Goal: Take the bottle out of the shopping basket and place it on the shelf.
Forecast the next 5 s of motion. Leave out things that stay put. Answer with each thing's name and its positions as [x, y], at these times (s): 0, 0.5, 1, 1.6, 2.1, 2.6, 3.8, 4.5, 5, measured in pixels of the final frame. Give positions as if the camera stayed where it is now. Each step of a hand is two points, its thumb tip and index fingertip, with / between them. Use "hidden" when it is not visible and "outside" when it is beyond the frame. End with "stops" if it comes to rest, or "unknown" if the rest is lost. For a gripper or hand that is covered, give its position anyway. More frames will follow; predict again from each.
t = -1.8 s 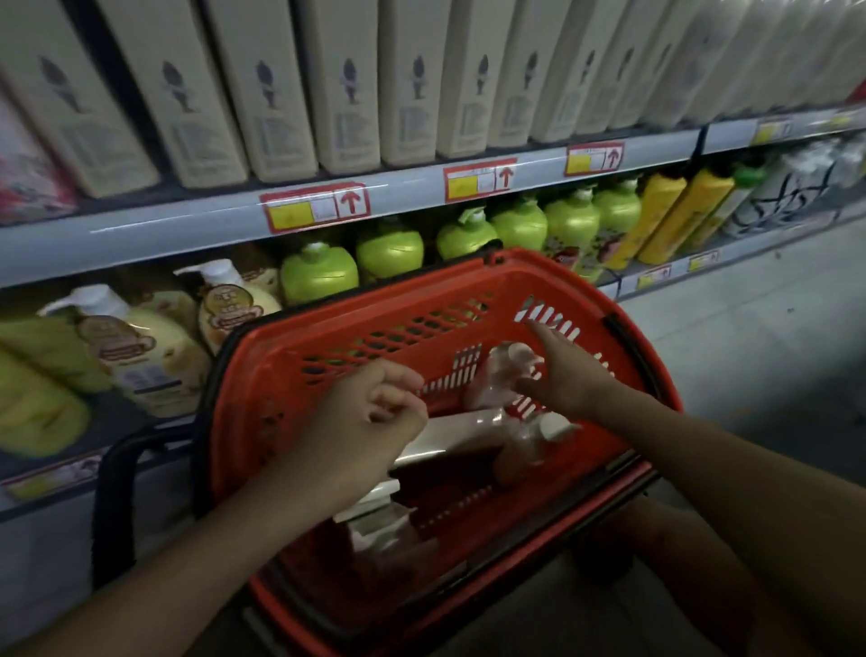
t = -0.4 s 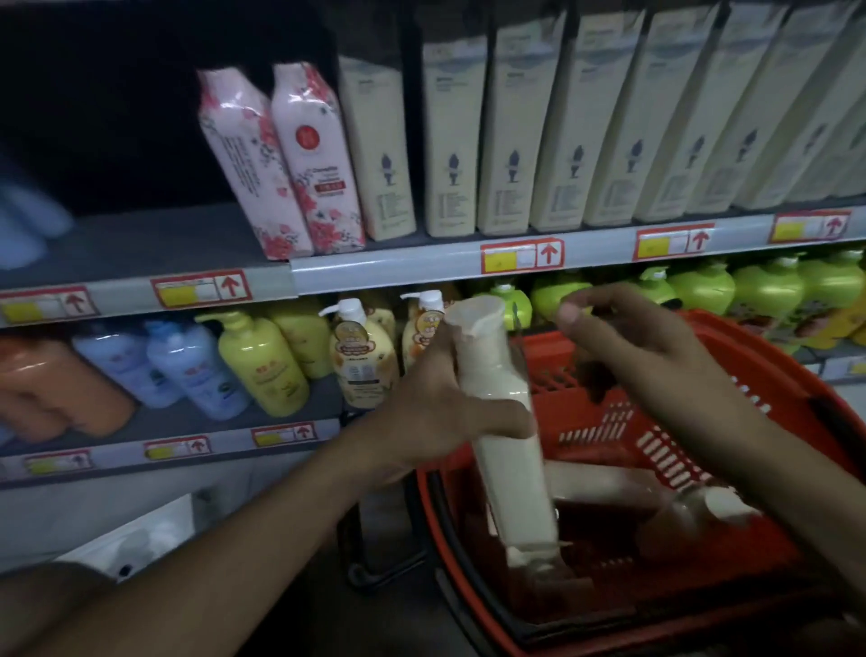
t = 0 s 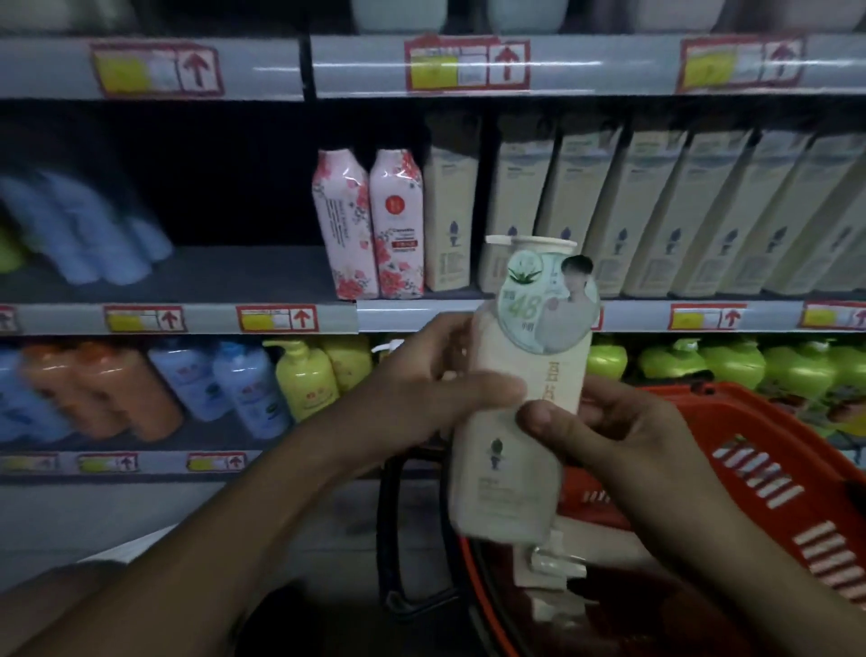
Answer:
cream pump bottle with round green tag: [520, 406] [411, 287] outside outside outside hidden hidden hidden outside
cream pump bottle with round green tag: [723, 587] [723, 587] [723, 587] [723, 587] [723, 587] [723, 587] [628, 520] [603, 426] [501, 299]
left hand: [516, 391]/[513, 338] [326, 262]/[316, 187] outside outside outside [519, 475]/[538, 449] [647, 583]/[618, 472] [593, 421]/[598, 369] [474, 332]/[472, 282]
right hand: [537, 420]/[518, 394] [321, 309]/[382, 245] outside [173, 7]/outside outside [653, 449]/[644, 434] [629, 480]/[700, 522] [625, 426]/[597, 399] [521, 338]/[531, 285]

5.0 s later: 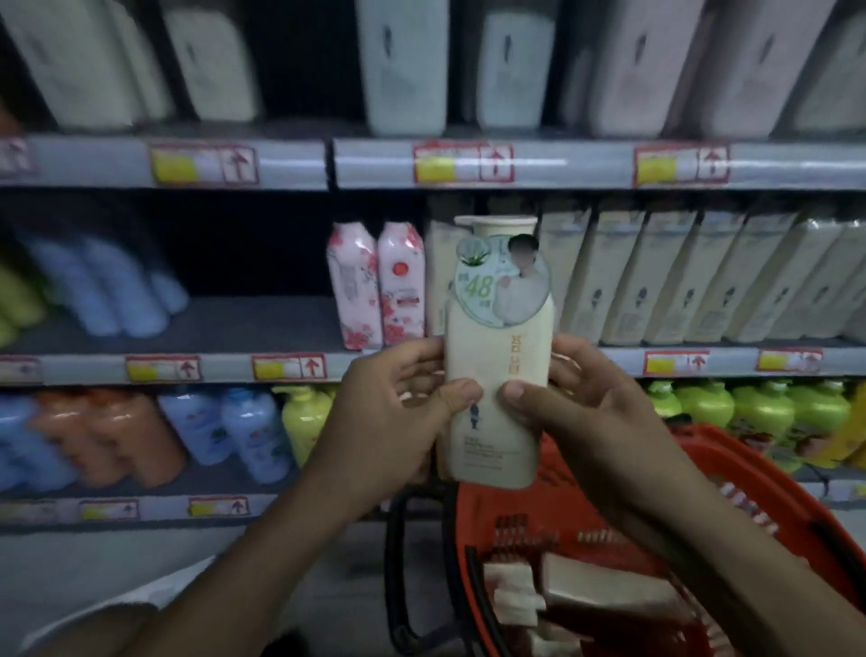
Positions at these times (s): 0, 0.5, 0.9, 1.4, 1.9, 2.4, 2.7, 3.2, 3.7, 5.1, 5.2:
cream pump bottle with round green tag: [497, 363] outside outside outside outside hidden hidden hidden hidden hidden hidden
tall cream bottle with orange tag: [612, 591] [612, 591] [612, 591] [612, 591] [612, 591] [612, 591] [612, 591] [607, 532] [602, 562] [721, 467] [730, 464]
tall cream bottle with green tag: [513, 592] [513, 592] [513, 592] [513, 592] [513, 592] [513, 592] [513, 592] [523, 568] [524, 575] hidden hidden
left hand: [474, 389]/[472, 347] outside outside [172, 61]/[149, 14] [157, 42]/[130, 0] [542, 521]/[544, 492] [566, 537]/[567, 506] [535, 542]/[534, 530] [549, 529]/[544, 524] [627, 446]/[631, 430] [642, 447]/[619, 437]
right hand: [513, 395]/[519, 346] outside [164, 11]/outside [186, 71]/[211, 43] [233, 54]/[264, 22] [699, 517]/[710, 537] [675, 609]/[665, 556] [641, 609]/[624, 538] [624, 588]/[650, 610] [686, 478]/[650, 475] [693, 490]/[653, 476]

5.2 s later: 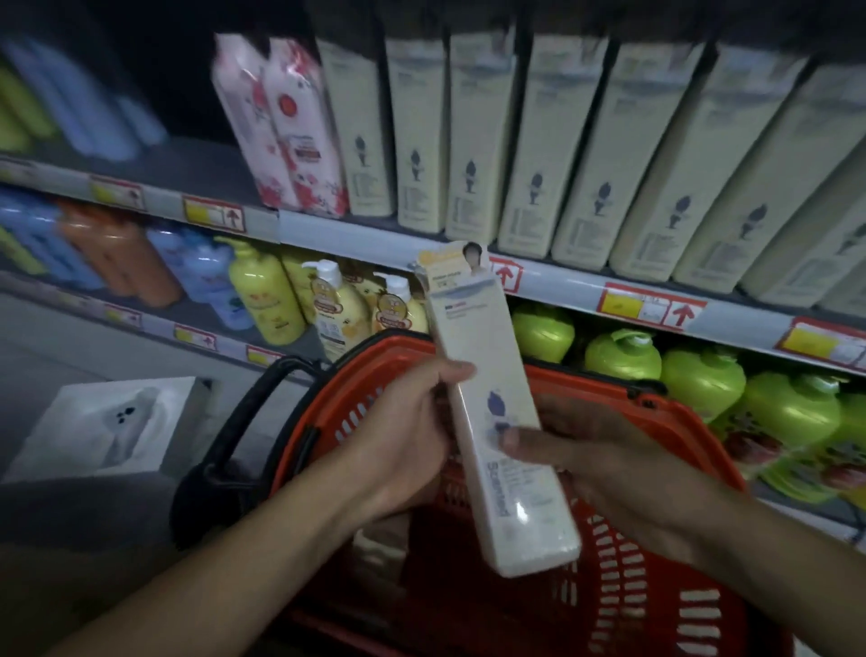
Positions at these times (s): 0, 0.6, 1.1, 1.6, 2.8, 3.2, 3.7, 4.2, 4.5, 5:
tall cream bottle with orange tag: [498, 417] outside hidden hidden hidden hidden hidden hidden hidden hidden
tall cream bottle with green tag: hidden hidden hidden hidden hidden [518, 494] [434, 481] [419, 479] [445, 484] [562, 434]
left hand: [471, 379]/[489, 368] [788, 229]/outside unknown
right hand: [503, 446]/[483, 419] [760, 171]/[723, 135] unknown

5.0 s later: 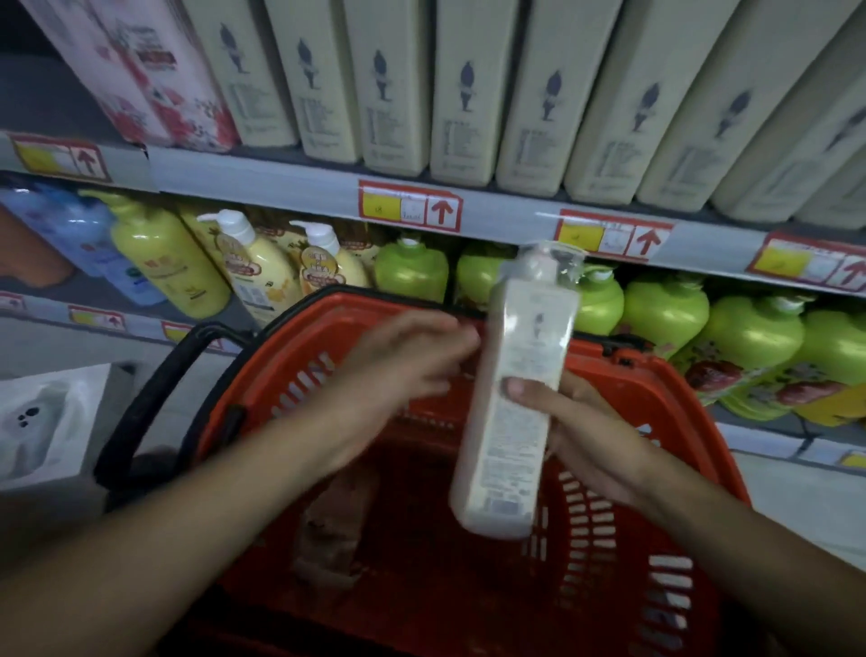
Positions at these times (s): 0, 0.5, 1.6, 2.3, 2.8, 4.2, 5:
tall cream bottle with green tag: [516, 400] [524, 361] [544, 315] hidden hidden hidden hidden
tall cream bottle with orange tag: [337, 526] [337, 526] [337, 526] hidden hidden hidden [351, 509]
left hand: [480, 344]/[468, 330] [512, 407]/[504, 320] [550, 338]/[511, 295] unknown
right hand: [499, 399]/[488, 372] [519, 359]/[514, 320] [550, 327]/[531, 280] unknown

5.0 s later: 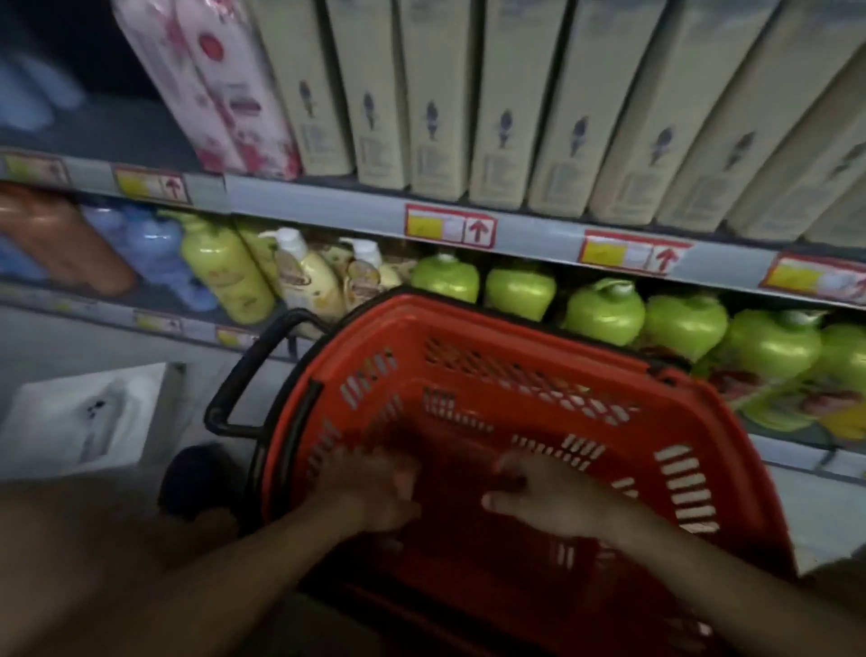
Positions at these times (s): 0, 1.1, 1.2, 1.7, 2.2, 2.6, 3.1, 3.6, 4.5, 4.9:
tall cream bottle with orange tag: [390, 499] [552, 391] [543, 392] [532, 385] [565, 372] [539, 369] [681, 280] hidden hidden hidden
left hand: [425, 510]/[409, 469] [532, 405]/[530, 358] [571, 423]/[552, 368] [467, 285]/[545, 336] [557, 353]/[558, 332] [530, 357]/[516, 348] [639, 326]/[603, 252] unknown
right hand: [481, 503]/[487, 486] [538, 382]/[527, 363] [537, 373]/[523, 359] [537, 377]/[511, 382] [564, 369]/[549, 354] [559, 377]/[541, 355] [675, 304]/[652, 262] unknown

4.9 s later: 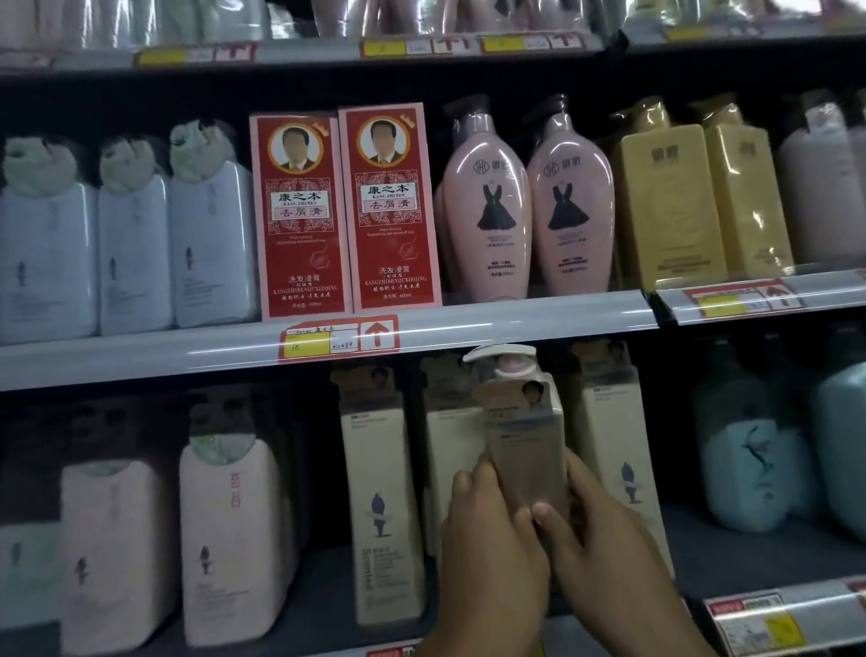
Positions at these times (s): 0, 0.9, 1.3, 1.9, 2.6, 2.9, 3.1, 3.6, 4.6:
tall cream bottle with green tag: [456, 467] [456, 467] [456, 467] [456, 467] [456, 467] [456, 467] [456, 467] [443, 469] [448, 488]
tall cream bottle with orange tag: [528, 461] [512, 465] [504, 455] [540, 469] [545, 458] [545, 457] [546, 459] [545, 473] [545, 473]
left hand: [520, 499]/[514, 440] [513, 481]/[506, 488] [498, 471]/[498, 479] [521, 455]/[520, 475] [533, 468]/[528, 427] [533, 464]/[543, 479] [543, 463]/[546, 461] [443, 477]/[447, 452] [420, 511]/[422, 470]
right hand: [537, 504]/[546, 441] [530, 495]/[531, 470] [524, 483]/[525, 464] [541, 477]/[561, 507] [556, 472]/[558, 450] [563, 462]/[571, 436] [561, 463]/[574, 443] [451, 465]/[481, 406] [464, 517]/[504, 478]

